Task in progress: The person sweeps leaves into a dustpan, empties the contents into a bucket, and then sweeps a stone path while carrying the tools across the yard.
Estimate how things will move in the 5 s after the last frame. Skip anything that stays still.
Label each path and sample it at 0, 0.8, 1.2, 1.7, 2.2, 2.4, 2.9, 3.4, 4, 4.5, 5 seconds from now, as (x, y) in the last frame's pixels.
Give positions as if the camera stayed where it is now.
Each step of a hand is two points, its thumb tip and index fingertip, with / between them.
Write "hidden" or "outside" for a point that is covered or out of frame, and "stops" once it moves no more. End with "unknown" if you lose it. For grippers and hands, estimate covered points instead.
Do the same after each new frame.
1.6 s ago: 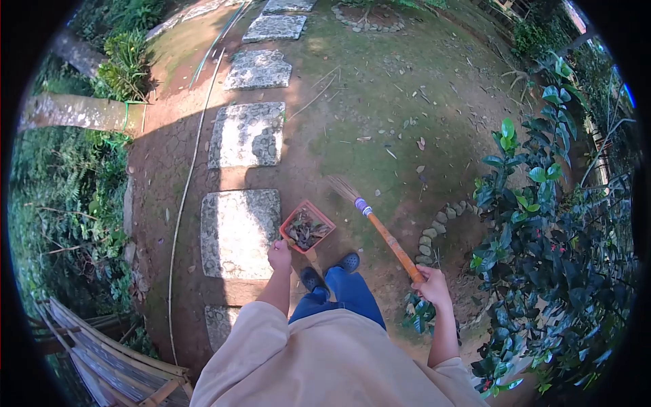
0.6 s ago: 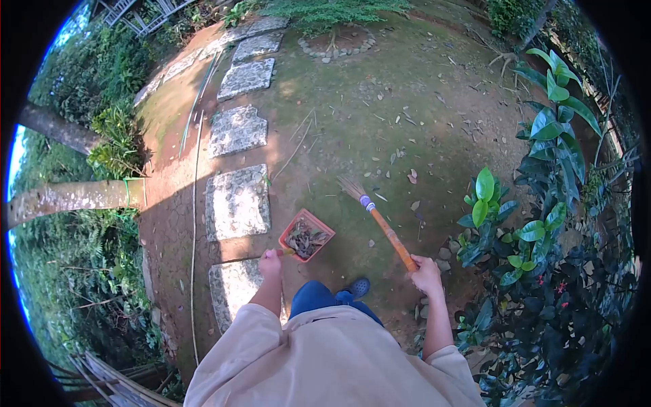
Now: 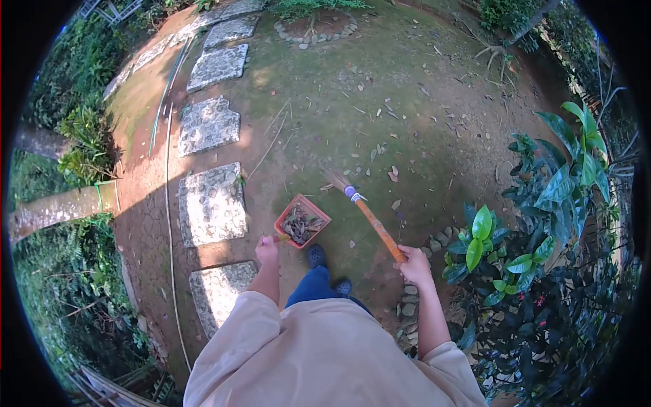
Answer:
stick broom with orange handle: (368, 213) (358, 213) (365, 207) (356, 216) (369, 206) (368, 201) (356, 215) (392, 205) (385, 221) (399, 209) (382, 216)
orange long-handled dustpan: (302, 222) (302, 198) (304, 193) (303, 196) (307, 197) (306, 201) (304, 202) (320, 191) (335, 194) stops
left hand: (270, 237)/(273, 237) (282, 213)/(276, 215) (289, 206)/(282, 211) (286, 213)/(279, 215) (284, 213)/(277, 216) (279, 219)/(274, 218) (278, 219)/(273, 220) (295, 207)/(289, 208) (310, 203)/(303, 203) stops
right hand: (396, 267)/(400, 249) (395, 260)/(396, 244) (406, 264)/(407, 246) (394, 266)/(394, 251) (399, 264)/(402, 247) (398, 258)/(402, 240) (399, 269)/(398, 252) (414, 268)/(420, 254) (414, 277)/(417, 259) (419, 268)/(425, 251) (416, 271)/(417, 254)

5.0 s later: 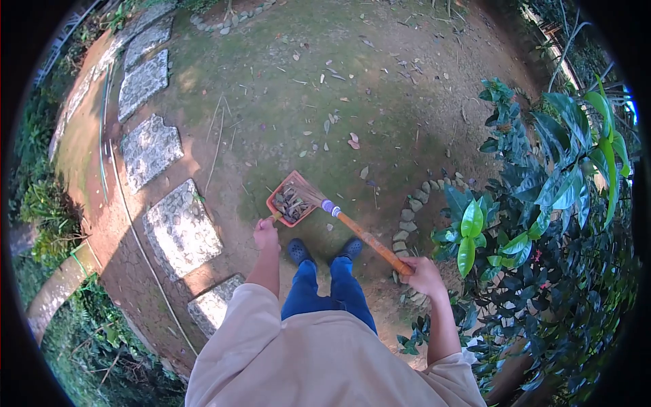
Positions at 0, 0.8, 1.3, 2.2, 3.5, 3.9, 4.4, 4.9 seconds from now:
stick broom with orange handle: (351, 224) (360, 191) (366, 165) (358, 162) (326, 201) (337, 191) (338, 161) (341, 112)
orange long-handled dustpan: (293, 199) (286, 190) (293, 172) (288, 174) (271, 189) (269, 192) (266, 176) (273, 143)
left hand: (268, 220)/(265, 219) (258, 212)/(262, 210) (270, 193)/(263, 195) (268, 195)/(262, 198) (251, 213)/(245, 214) (245, 216)/(241, 216) (239, 200)/(243, 198) (245, 165)/(243, 168)
right hand: (403, 278)/(400, 257) (397, 259)/(402, 237) (395, 219)/(393, 201) (391, 220)/(390, 202) (381, 251)/(378, 230) (388, 256)/(389, 233) (380, 224)/(384, 201) (374, 163)/(376, 145)

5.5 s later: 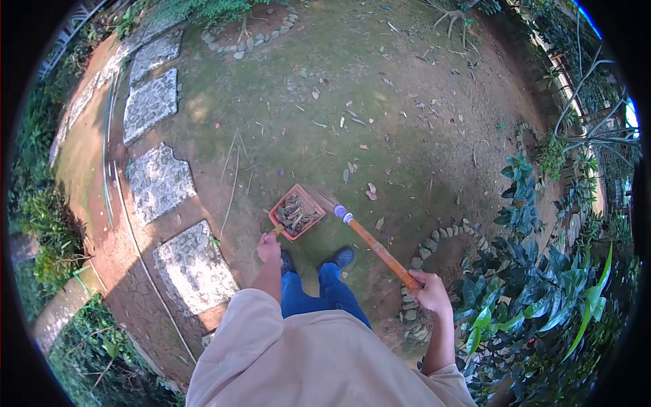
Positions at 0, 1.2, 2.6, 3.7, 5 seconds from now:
stick broom with orange handle: (364, 235) (352, 226) (323, 193) (289, 204) (245, 208)
orange long-handled dustpan: (296, 212) (280, 212) (253, 202) (238, 219) (218, 249)
left hand: (271, 234)/(266, 233) (255, 228)/(250, 226) (234, 221)/(229, 221) (207, 256)/(208, 253) (206, 275)/(204, 278)
right hand: (408, 296)/(410, 277) (376, 288)/(383, 269) (354, 245)/(357, 226) (337, 257)/(339, 235) (296, 246)/(297, 224)

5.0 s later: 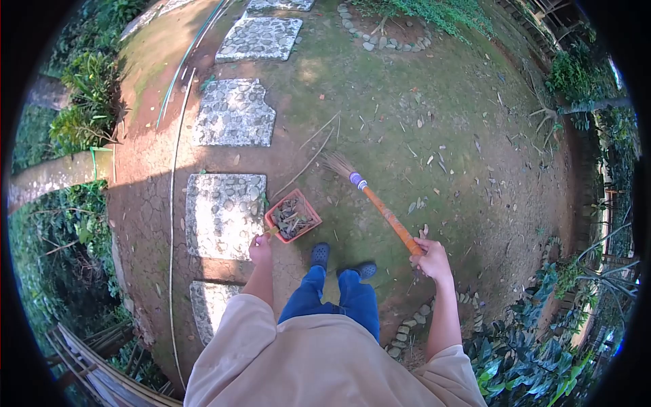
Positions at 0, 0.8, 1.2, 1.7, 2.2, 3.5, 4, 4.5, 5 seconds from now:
stick broom with orange handle: (376, 201) (364, 214) (373, 182) (360, 219) (376, 204) (368, 256) (332, 299) (325, 263) (335, 296)
orange long-handled dustpan: (293, 216) (290, 216) (290, 216) (290, 216) (289, 219) (293, 260) (281, 265) stops
left hand: (267, 235)/(258, 236) (264, 235)/(257, 236) (266, 233)/(260, 234) (268, 234)/(261, 235) (265, 242)/(258, 245) (268, 284)/(267, 280) (260, 292)/(258, 288) (258, 289)/(255, 288) (259, 286)/(255, 283)
right hand: (413, 259)/(416, 241) (417, 273)/(417, 252) (402, 237)/(405, 217) (412, 268)/(409, 249) (416, 256)/(416, 235) (403, 299)/(402, 281) (387, 341)/(384, 322) (361, 304)/(357, 287) (382, 347)/(382, 327)

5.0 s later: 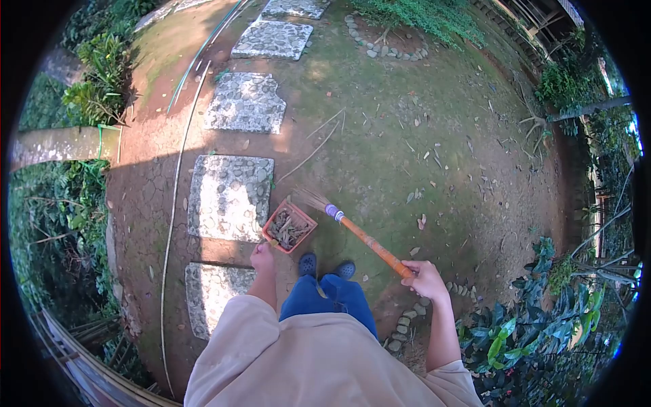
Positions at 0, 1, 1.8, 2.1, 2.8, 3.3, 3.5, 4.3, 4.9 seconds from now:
stick broom with orange handle: (356, 230) (359, 236) (418, 246) (443, 247) (488, 228) (488, 213) (486, 207) (479, 192) (470, 188)
orange long-handled dustpan: (289, 225) (290, 227) (322, 216) (351, 206) (421, 186) (431, 170) (433, 167) (431, 162) (432, 160)
left hand: (269, 245)/(264, 245) (270, 248)/(265, 248) (291, 229)/(292, 230) (320, 210)/(320, 210) (395, 170)/(390, 170) (416, 153)/(411, 151) (418, 149)/(416, 149) (417, 146)/(411, 143) (417, 144)/(411, 141)
right hand: (405, 283)/(403, 263) (406, 290)/(405, 269) (427, 300)/(433, 285) (443, 298)/(451, 284) (484, 271)/(486, 264) (478, 249)/(482, 246) (474, 240)/(478, 240) (478, 226)/(478, 229) (470, 221)/(471, 221)

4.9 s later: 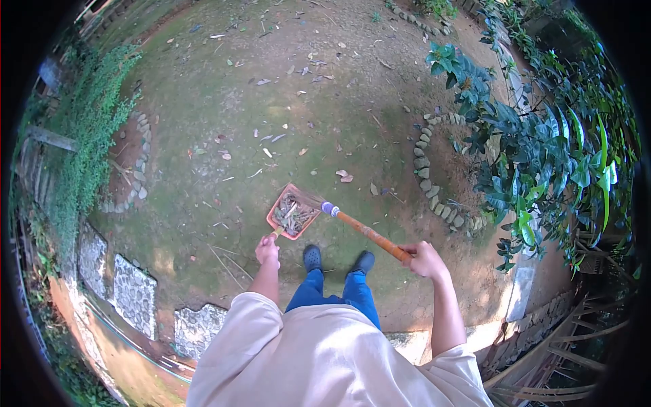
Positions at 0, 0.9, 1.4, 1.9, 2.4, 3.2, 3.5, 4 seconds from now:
stick broom with orange handle: (356, 224) (362, 244) (378, 235) (368, 223) (369, 245) (402, 210) (396, 213) (407, 223)
orange long-handled dustpan: (293, 212) (290, 219) (293, 220) (295, 220) (295, 221) (324, 202) stops
left hand: (273, 236)/(268, 236) (270, 239)/(263, 240) (271, 243)/(265, 241) (272, 242)/(265, 241) (274, 245)/(267, 243) (300, 219)/(293, 217) stops
right hand: (405, 264)/(401, 247) (405, 286)/(404, 271) (419, 292)/(419, 275) (402, 273)/(403, 256) (418, 296)/(417, 279) (428, 263)/(431, 246) (420, 265)/(421, 251) (437, 281)/(440, 266)

